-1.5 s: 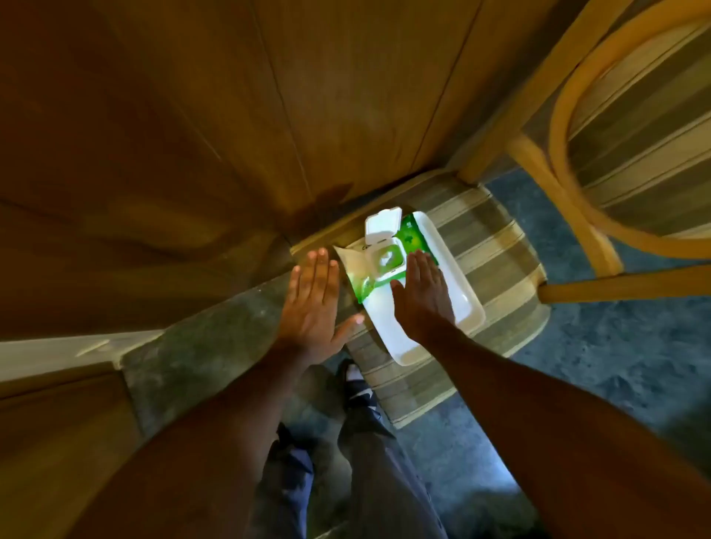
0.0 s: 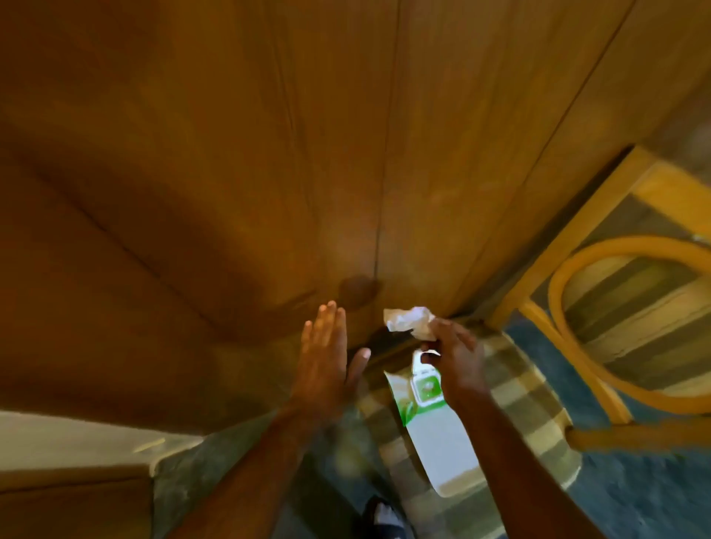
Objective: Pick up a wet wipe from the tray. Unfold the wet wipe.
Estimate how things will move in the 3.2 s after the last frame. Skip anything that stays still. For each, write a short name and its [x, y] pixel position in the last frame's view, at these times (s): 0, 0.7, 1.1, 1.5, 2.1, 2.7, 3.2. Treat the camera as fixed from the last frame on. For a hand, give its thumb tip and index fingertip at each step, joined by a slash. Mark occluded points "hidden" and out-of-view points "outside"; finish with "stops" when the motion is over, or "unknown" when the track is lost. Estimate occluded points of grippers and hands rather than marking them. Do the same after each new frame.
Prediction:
white wet wipe: [410, 321] outside outside outside outside outside outside
left hand: [360, 340]/[335, 302] outside outside unknown
right hand: [426, 317]/[418, 316] outside outside outside outside outside outside

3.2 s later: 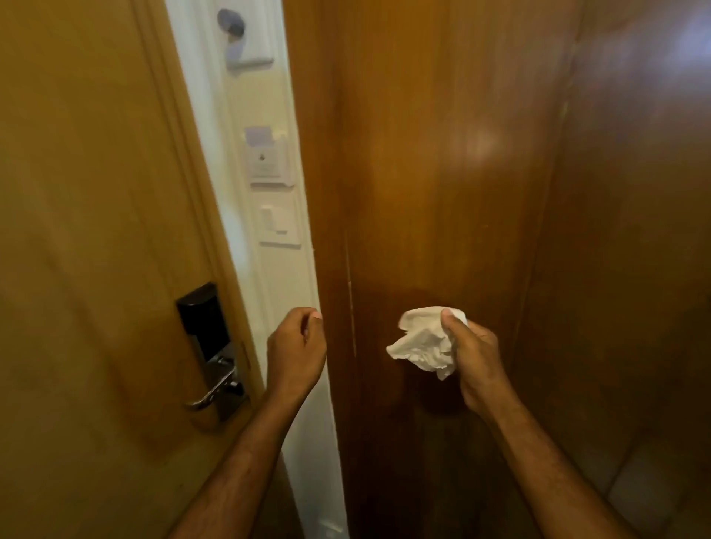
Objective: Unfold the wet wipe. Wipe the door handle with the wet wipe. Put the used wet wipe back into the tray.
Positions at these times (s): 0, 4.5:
white wet wipe: [428, 339] outside
left hand: [307, 315]/[311, 314] outside
right hand: [442, 314]/[426, 319] outside

